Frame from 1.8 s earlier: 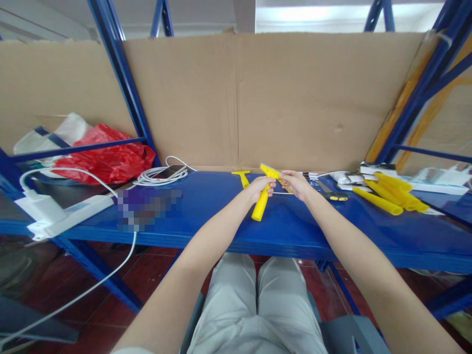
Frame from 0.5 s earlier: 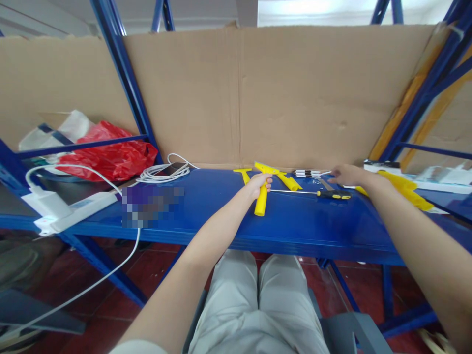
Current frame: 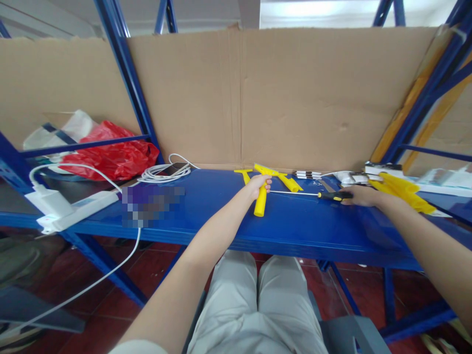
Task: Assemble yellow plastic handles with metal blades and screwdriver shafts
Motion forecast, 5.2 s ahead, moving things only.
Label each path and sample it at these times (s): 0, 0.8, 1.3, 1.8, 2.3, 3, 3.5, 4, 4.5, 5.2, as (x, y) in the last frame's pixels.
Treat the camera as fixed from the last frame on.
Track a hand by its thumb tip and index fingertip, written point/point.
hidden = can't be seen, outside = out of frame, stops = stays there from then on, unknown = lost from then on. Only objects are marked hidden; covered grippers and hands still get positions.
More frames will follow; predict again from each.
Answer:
yellow plastic T-shaped scraper handle: (263, 191) (259, 192) (258, 193) (259, 193) (259, 194) (258, 193) (256, 192) (253, 189) stops
long screwdriver with black and yellow grip: (321, 195) (325, 171) (336, 171) (335, 171) (335, 171) (330, 168) (323, 166) (317, 168) stops
left hand: (271, 177)/(269, 176) (266, 179)/(264, 177) (266, 181)/(265, 179) (267, 181)/(267, 179) (268, 181)/(267, 180) (266, 182)/(267, 181) (264, 181)/(266, 179) (260, 178)/(261, 176) stops
right hand: (341, 204)/(339, 193) (356, 153)/(357, 158) (373, 162)/(370, 164) (370, 162)/(369, 163) (371, 162)/(370, 163) (364, 157)/(364, 159) (362, 158)/(352, 160) (351, 154)/(349, 163) (353, 157)/(349, 165) (349, 162)/(345, 165)

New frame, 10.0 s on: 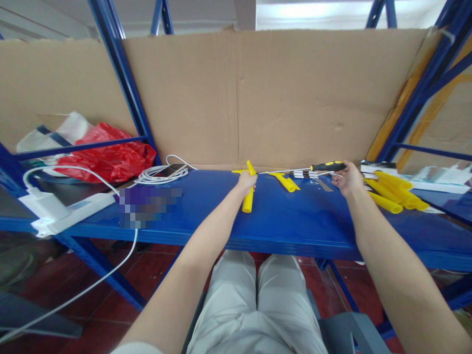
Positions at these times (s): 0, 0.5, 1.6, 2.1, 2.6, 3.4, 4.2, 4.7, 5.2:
right hand: (343, 162)/(342, 166) (348, 158)/(350, 167) (343, 151)/(343, 166) (343, 152)/(348, 167) (344, 156)/(346, 165) (342, 154)/(343, 165) (343, 149)/(346, 167) (343, 150)/(345, 167) (347, 157)/(345, 163)

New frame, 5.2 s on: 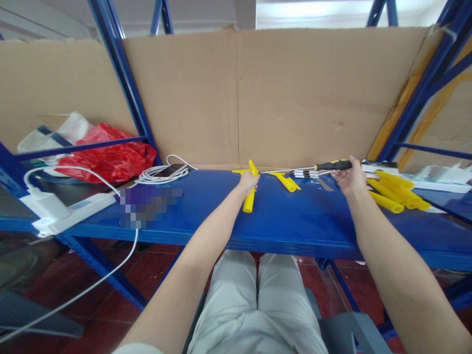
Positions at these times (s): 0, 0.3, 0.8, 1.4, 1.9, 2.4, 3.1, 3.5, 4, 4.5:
yellow plastic T-shaped scraper handle: (251, 189) (251, 189) (252, 189) (258, 183) (260, 180) (260, 186) (268, 184) stops
long screwdriver with black and yellow grip: (314, 168) (316, 171) (303, 176) (275, 188) (269, 191) stops
left hand: (259, 177)/(260, 177) (257, 176)/(259, 176) (257, 176)/(257, 175) (261, 180)/(268, 169) (262, 182)/(271, 171) (265, 182)/(273, 172) (272, 186)/(281, 178) stops
right hand: (348, 157)/(346, 162) (349, 159)/(350, 162) (327, 157)/(330, 165) (293, 185)/(300, 183) (287, 198)/(294, 189) (314, 188)/(310, 185) (320, 188)/(316, 189) (319, 187)/(317, 189) (319, 185)/(317, 186) (312, 182)/(308, 182)

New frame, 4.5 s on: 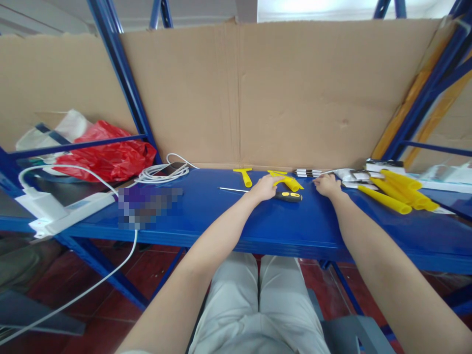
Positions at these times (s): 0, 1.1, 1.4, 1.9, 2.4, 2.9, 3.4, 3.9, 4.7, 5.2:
yellow plastic T-shaped scraper handle: (269, 184) (271, 183) (274, 181) (275, 180) (275, 180) (275, 180) (273, 176) (274, 175) (266, 189) (266, 189)
left hand: (274, 186)/(284, 178) (274, 186)/(285, 178) (275, 185)/(286, 178) (273, 184)/(284, 178) (273, 185)/(284, 179) (273, 185)/(284, 179) (272, 183)/(281, 174) (269, 183)/(285, 172) (273, 186)/(273, 167) (273, 185)/(273, 167)
right hand: (316, 181)/(311, 182) (302, 178)/(302, 181) (283, 175)/(288, 178) (285, 176)/(287, 179) (283, 177)/(288, 173) (284, 178)/(287, 180) (285, 174)/(288, 180) (290, 166)/(291, 174) (316, 186)/(313, 187) (316, 187)/(310, 189)

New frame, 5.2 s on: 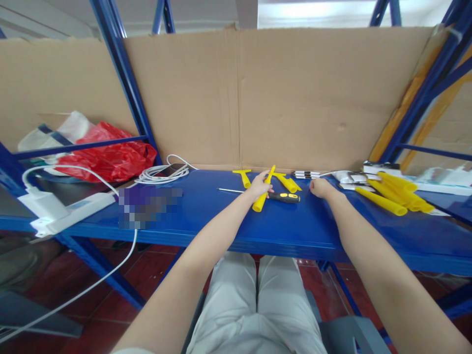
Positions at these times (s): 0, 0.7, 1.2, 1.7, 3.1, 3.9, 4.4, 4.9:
left hand: (271, 187)/(272, 169) (274, 184)/(272, 167) (275, 184)/(272, 167) (274, 185)/(271, 167) (274, 184)/(271, 168) (274, 184)/(271, 168) (275, 184)/(271, 168) (282, 184)/(281, 167)
right hand: (314, 189)/(308, 191) (315, 189)/(308, 190) (315, 189)/(310, 190) (313, 190)/(309, 191) (314, 189)/(306, 189) (311, 191)/(307, 193) (313, 191)/(309, 195) (297, 174)/(296, 172)

